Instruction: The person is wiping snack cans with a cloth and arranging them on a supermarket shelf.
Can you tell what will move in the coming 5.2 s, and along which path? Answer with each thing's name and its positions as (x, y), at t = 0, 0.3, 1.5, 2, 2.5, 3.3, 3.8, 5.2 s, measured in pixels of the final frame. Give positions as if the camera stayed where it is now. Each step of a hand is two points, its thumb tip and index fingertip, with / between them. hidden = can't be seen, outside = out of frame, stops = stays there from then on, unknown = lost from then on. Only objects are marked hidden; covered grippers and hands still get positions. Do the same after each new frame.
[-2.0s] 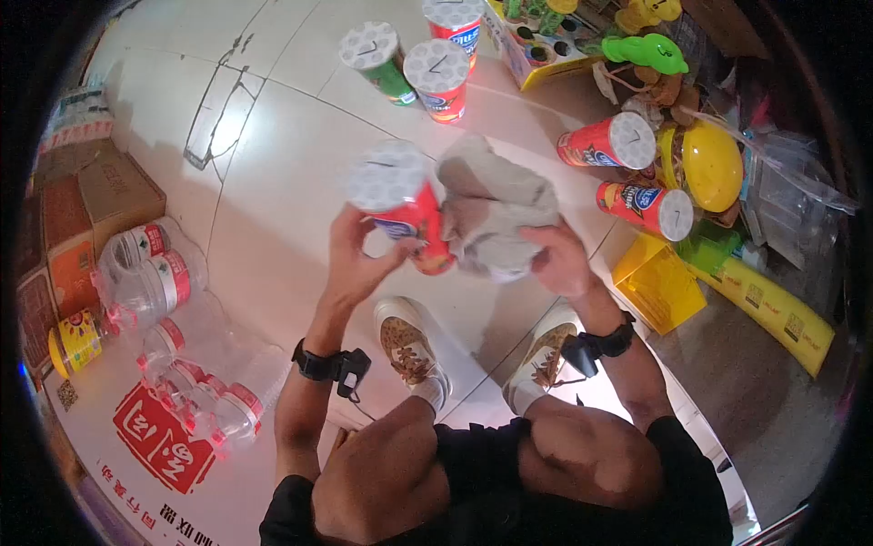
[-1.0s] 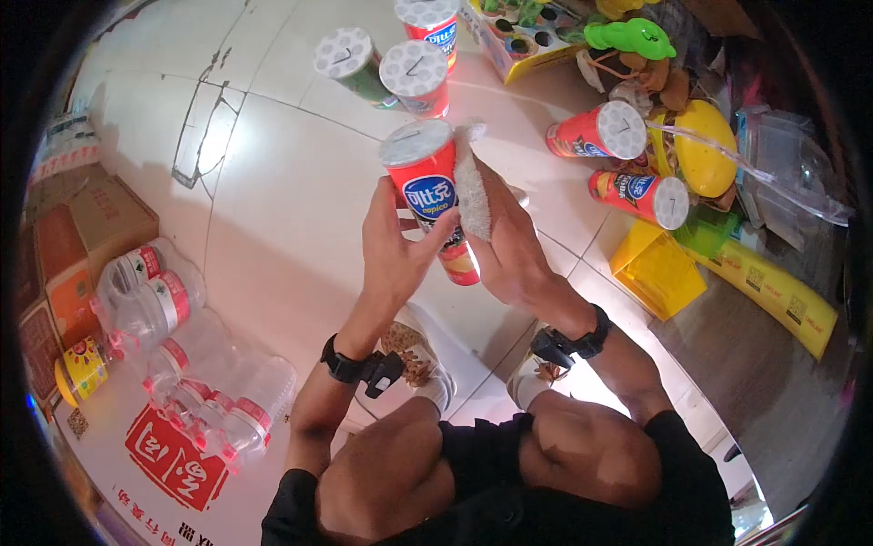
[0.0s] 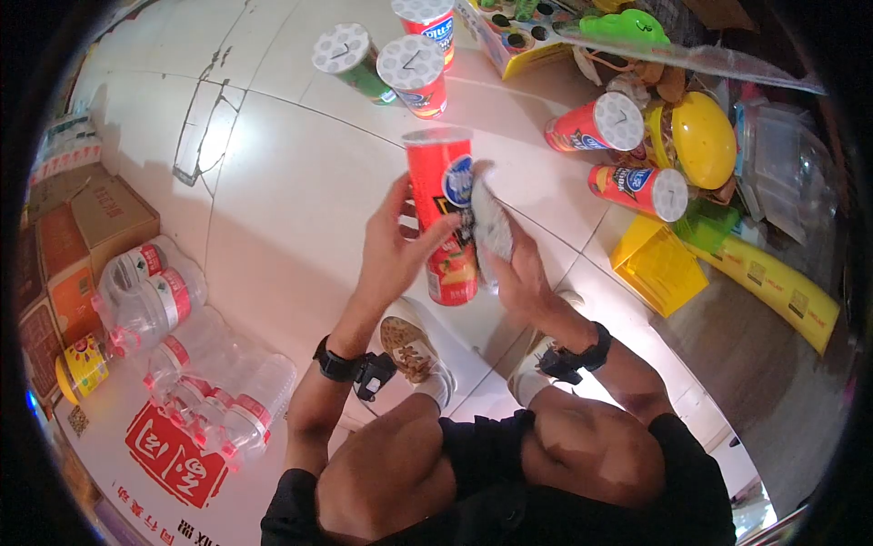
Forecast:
grey cleaning cloth: (490, 221) (494, 194) (507, 195) (465, 214) (510, 258) (520, 240) (479, 268) (497, 255)
red chip can: (443, 213) (453, 210) (462, 217) (436, 217) (422, 208) (431, 207) (399, 226) (390, 250)
left hand: (450, 214)/(416, 175) (472, 221)/(431, 170) (460, 226)/(434, 179) (437, 212)/(408, 176) (429, 236)/(398, 176) (439, 240)/(409, 186) (431, 248)/(376, 196) (433, 275)/(413, 204)
right hand: (485, 252)/(480, 193) (491, 227)/(492, 167) (504, 223)/(493, 165) (488, 252)/(457, 211) (523, 258)/(504, 218) (538, 260)/(517, 218) (515, 226)/(488, 215) (506, 239)/(498, 221)

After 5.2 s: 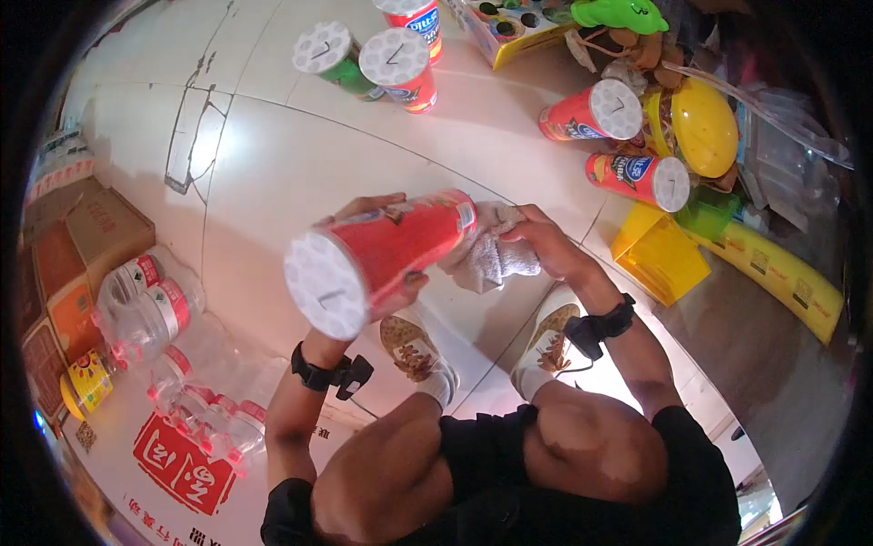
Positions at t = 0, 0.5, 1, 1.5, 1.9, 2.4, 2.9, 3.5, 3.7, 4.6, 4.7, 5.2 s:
grey cleaning cloth: (494, 251) (509, 245) (511, 238) (560, 253) (591, 207) (474, 166) (528, 211) (521, 206) (491, 224) (536, 197) (528, 197) (528, 232)
red chip can: (381, 254) (331, 126) (344, 131) stops
red chip can: (591, 113) (591, 113) (591, 113) (599, 115) (495, 178) (446, 208) (422, 192) (467, 203) (426, 178) (481, 203) (475, 209) (476, 191)
left hand: (426, 277)/(402, 205) (363, 134)/(314, 114) (371, 168)/(330, 156) (596, 145)/(587, 94) (484, 203)/(475, 148) (442, 233)/(426, 179) (445, 222)/(421, 177) (471, 232)/(456, 178) (420, 175)/(413, 145) (489, 235)/(460, 171) (478, 221)/(437, 157) (485, 212)/(453, 164)
right hand: (502, 234)/(494, 216) (534, 234)/(528, 215) (537, 232)/(528, 211) (584, 255)/(575, 236) (583, 253)/(585, 208) (505, 231)/(464, 159) (546, 229)/(519, 184) (514, 207)/(495, 175) (482, 243)/(469, 192) (523, 208)/(505, 154) (520, 217)/(502, 163) (522, 254)/(514, 192)

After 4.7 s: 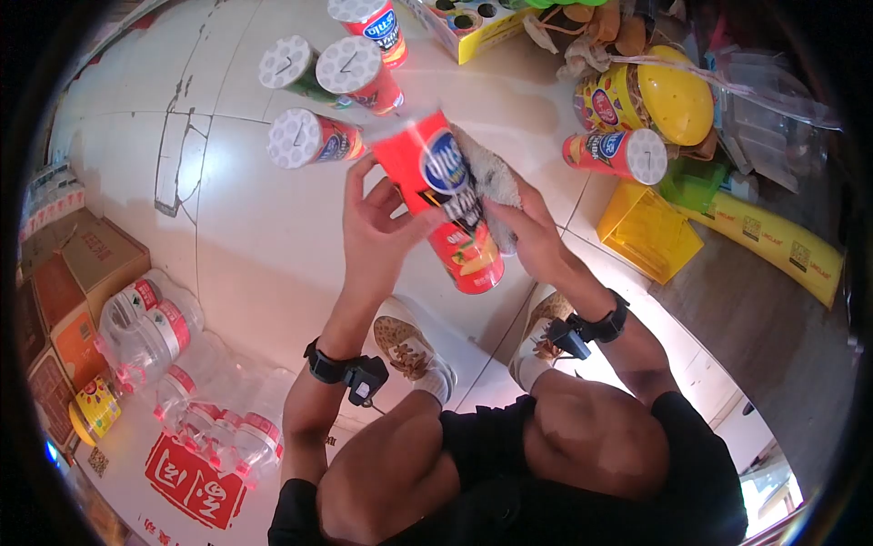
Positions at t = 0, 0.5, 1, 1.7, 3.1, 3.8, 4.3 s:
grey cleaning cloth: (492, 183) (497, 218) (478, 189) (502, 167) (493, 198) (539, 219) (527, 218)
red chip can: (441, 201) (442, 182) (427, 189) (452, 199) (420, 217) (404, 147) (389, 123)
left hand: (444, 212)/(400, 154) (451, 202)/(416, 159) (423, 200)/(376, 147) (457, 217)/(439, 166) (463, 245)/(415, 179) (442, 171)/(398, 128) (432, 157)/(394, 126)
right hand: (486, 204)/(465, 153) (492, 240)/(481, 180) (477, 223)/(461, 162) (497, 197)/(484, 131) (499, 181)/(478, 167) (564, 209)/(559, 191) (554, 208)/(544, 190)

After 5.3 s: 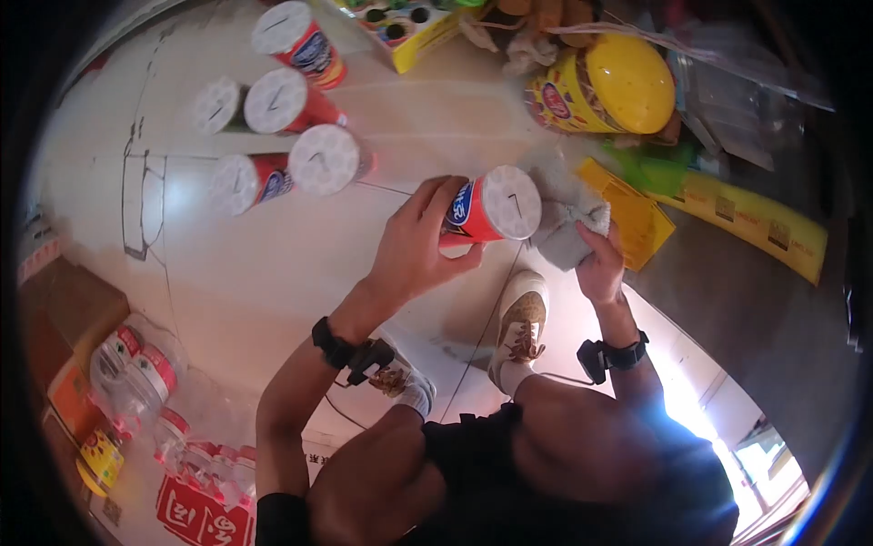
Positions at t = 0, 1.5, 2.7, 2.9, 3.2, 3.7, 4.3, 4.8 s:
grey cleaning cloth: (567, 218) (482, 244) (467, 260) (463, 259) (487, 239) (447, 214) (470, 247) (471, 197)
red chip can: (487, 209) (402, 203) (401, 217) (390, 215) (424, 211) (381, 230) (355, 269) (446, 296)
left hand: (477, 237)/(464, 179) (428, 245)/(390, 192) (384, 224)/(330, 155) (431, 236)/(324, 162) (443, 254)/(363, 167) (422, 264)/(372, 203) (402, 302)/(326, 235) (451, 319)/(439, 265)
right hand: (569, 241)/(567, 211) (476, 258)/(451, 215) (459, 276)/(432, 222) (460, 282)/(428, 227) (483, 251)/(453, 202) (465, 241)/(439, 180) (469, 226)/(444, 210) (472, 207)/(443, 212)

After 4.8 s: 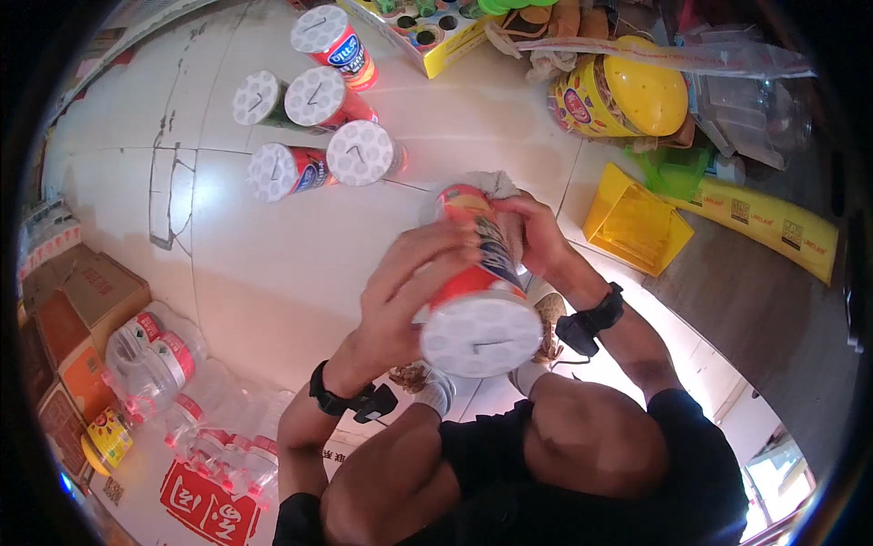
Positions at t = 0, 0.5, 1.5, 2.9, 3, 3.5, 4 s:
grey cleaning cloth: (496, 194) (556, 222) (689, 65) (685, 71) stops
red chip can: (366, 154) (366, 154) (366, 154) (438, 101) (506, 140) hidden hidden
red chip can: (473, 277) (456, 237) (465, 188) (182, 352) (153, 417) hidden hidden
left hand: (477, 303)/(467, 247) (468, 252)/(441, 192) (480, 204)/(454, 153) (214, 359)/(161, 323) (181, 417)/(130, 372) unknown
right hand: (497, 203)/(470, 208) (584, 218)/(576, 199) (654, 67)/(683, 39) (493, 171)/(500, 85) (549, 211)/(560, 118) unknown

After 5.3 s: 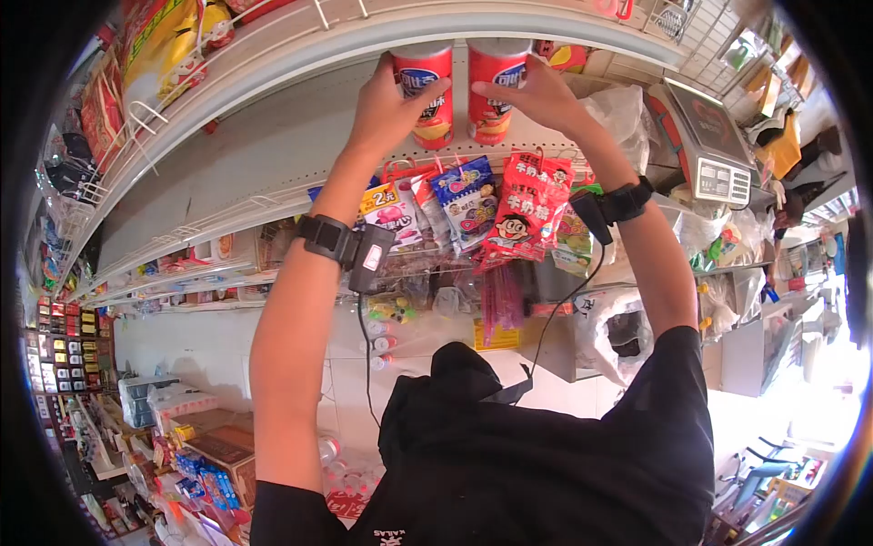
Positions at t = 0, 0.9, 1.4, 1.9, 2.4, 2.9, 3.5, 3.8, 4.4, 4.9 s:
red chip can: (381, 362) (381, 362) (381, 362) (381, 362) (381, 362) (381, 362) (381, 362) (381, 362) (378, 363) (340, 396)
red chip can: (495, 90) (473, 93) (466, 94) (467, 92) (467, 92) (467, 92) hidden hidden hidden hidden
red chip can: (426, 93) (414, 97) (409, 98) (411, 97) (409, 98) (406, 111) hidden hidden hidden hidden
left hand: (451, 85)/(414, 55) (434, 124)/(402, 87) (431, 125)/(398, 88) (432, 123)/(396, 87) (430, 122)/(394, 87) (394, 123)/(367, 92) (340, 390)/(342, 391) (372, 389)/(361, 384) (376, 365)/(364, 361) (338, 394)/(324, 390)
right hand: (477, 89)/(494, 60) (466, 133)/(478, 93) (465, 133)/(473, 95) (463, 129)/(475, 95) (462, 126)/(476, 99) (478, 126)/(500, 91) (392, 360)/(394, 357) (386, 358)/(380, 342) (378, 350)/(375, 334) (381, 361)/(371, 347)

